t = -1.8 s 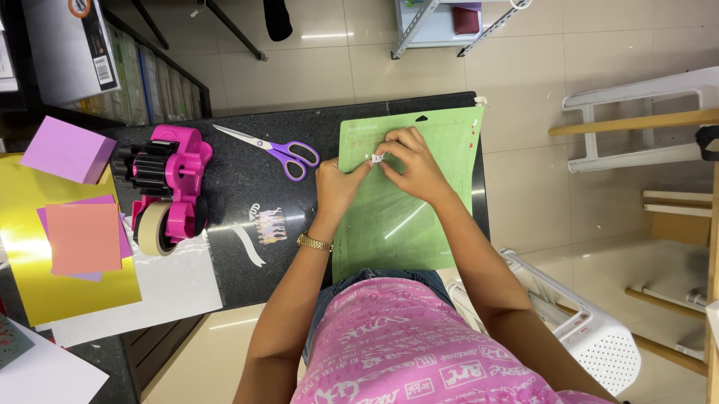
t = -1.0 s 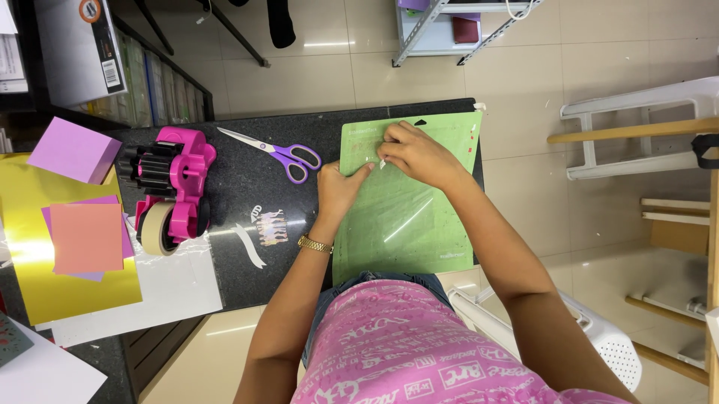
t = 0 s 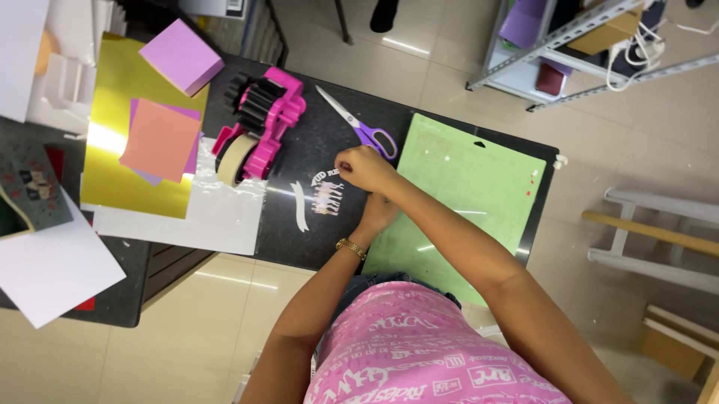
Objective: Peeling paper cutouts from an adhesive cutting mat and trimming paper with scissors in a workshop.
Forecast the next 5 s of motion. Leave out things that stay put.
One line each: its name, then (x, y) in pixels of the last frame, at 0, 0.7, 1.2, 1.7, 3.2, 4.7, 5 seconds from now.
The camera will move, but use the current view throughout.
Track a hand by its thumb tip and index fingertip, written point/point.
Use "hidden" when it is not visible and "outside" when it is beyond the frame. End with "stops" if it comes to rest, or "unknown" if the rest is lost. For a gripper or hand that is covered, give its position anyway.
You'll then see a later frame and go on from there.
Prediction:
small white star cutout: hidden (444, 158) (453, 160) (456, 163) hidden (337, 178) (337, 178)
left hand: (409, 176)/(405, 177) (410, 183)/(414, 164) (431, 166)/(422, 163) (423, 169)/(418, 169) (421, 165)/(419, 170) (416, 156)/(414, 160) (417, 153)/(413, 160)
right hand: (341, 170)/(340, 171) (463, 159)/(467, 148) (452, 163)/(455, 158) (454, 165)/(458, 163) (429, 150)/(431, 148) (418, 156)/(418, 152) (417, 153)/(418, 152)

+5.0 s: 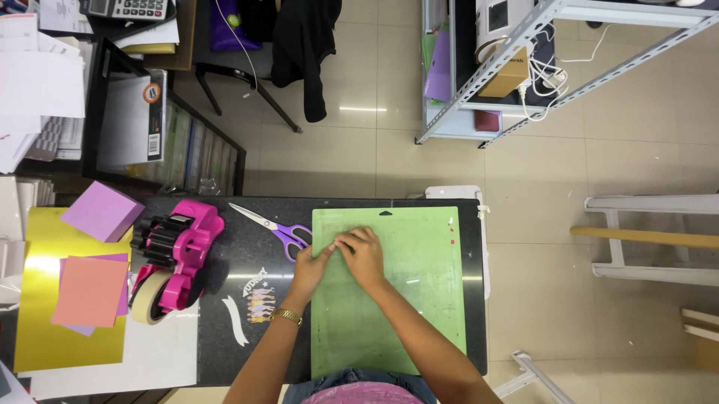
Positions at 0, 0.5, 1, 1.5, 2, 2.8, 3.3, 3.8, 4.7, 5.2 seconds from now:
clear plastic sheet: (375, 317) (375, 317) (375, 317) (375, 317) (375, 317) (375, 317) (375, 317) (371, 321) (420, 278) (411, 295)
left hand: (337, 241)/(336, 248) (337, 239)/(336, 247) (337, 240)/(336, 246) (338, 241)/(336, 246) (338, 243)/(336, 248) (337, 247)/(331, 237) (329, 253)/(326, 239) (324, 268)/(317, 247) (335, 285)/(324, 264) (353, 317)/(335, 280)
right hand: (336, 242)/(337, 240) (335, 242)/(337, 242) (338, 237)/(340, 237) (342, 235)/(341, 234) (353, 220)/(355, 211) (387, 218)/(379, 214) (393, 236)/(410, 212) (405, 312)/(407, 308) (495, 299)/(494, 293) (492, 309)/(491, 304)

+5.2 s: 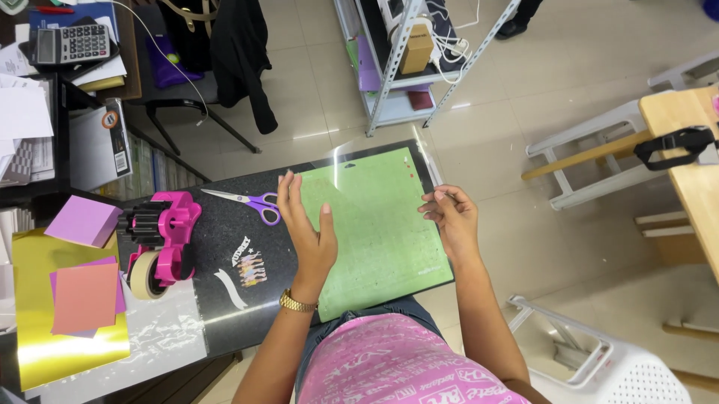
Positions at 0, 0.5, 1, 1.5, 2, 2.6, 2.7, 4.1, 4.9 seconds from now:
clear plastic sheet: (371, 196) (401, 210) (403, 202) (357, 197) (374, 191) (379, 196) (370, 194) (340, 200) (340, 202)
left hand: (322, 204)/(299, 176) (412, 262)/(412, 208) (374, 230)/(382, 201) (204, 118)/(177, 94) (303, 159)/(296, 144) (327, 196)/(348, 186) (335, 206)/(340, 194) (307, 211)/(296, 205) (306, 211)/(294, 206)
right hand: (438, 193)/(437, 189) (421, 214)/(418, 206) (432, 209)/(441, 186) (404, 198)/(396, 183) (423, 192)/(420, 182) (411, 201)/(409, 192) (408, 204)/(408, 192) (370, 199)/(372, 184) (369, 201)/(373, 186)

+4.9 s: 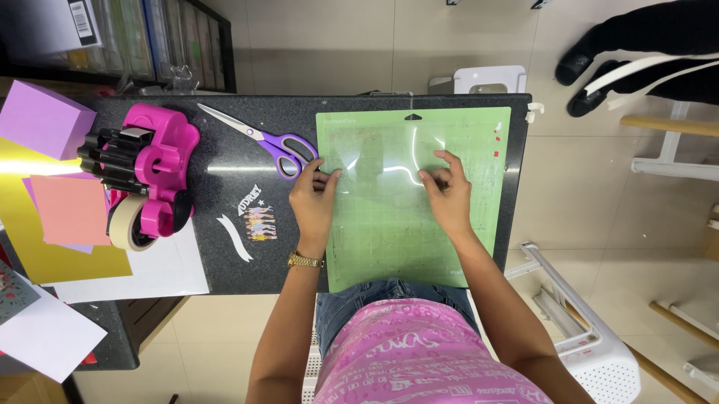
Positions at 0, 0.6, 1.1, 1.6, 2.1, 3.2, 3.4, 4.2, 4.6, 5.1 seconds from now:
left hand: (336, 172)/(321, 161) (337, 171)/(325, 159) (337, 171)/(327, 157) (337, 172)/(327, 156) (339, 174)/(321, 162) (368, 172)/(349, 139) (367, 177)/(354, 143) (366, 170)/(357, 137) (378, 173)/(361, 136) (390, 175)/(376, 141)
right hand: (423, 174)/(435, 156) (424, 174)/(448, 143) (422, 174)/(436, 147) (423, 174)/(436, 145) (420, 173)/(420, 151) (360, 178)/(361, 150) (327, 172)/(325, 140) (366, 162)/(370, 126) (395, 196)/(405, 159) (411, 193)/(412, 162)

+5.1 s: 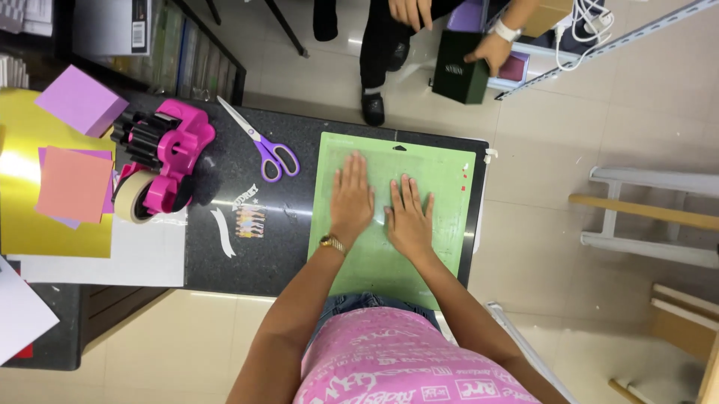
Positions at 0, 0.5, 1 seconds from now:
left hand: (373, 190)/(365, 161) (383, 196)/(374, 162) (391, 229)/(387, 195)
right hand: (389, 209)/(393, 183) (398, 226)/(400, 200) (399, 225)/(401, 205)

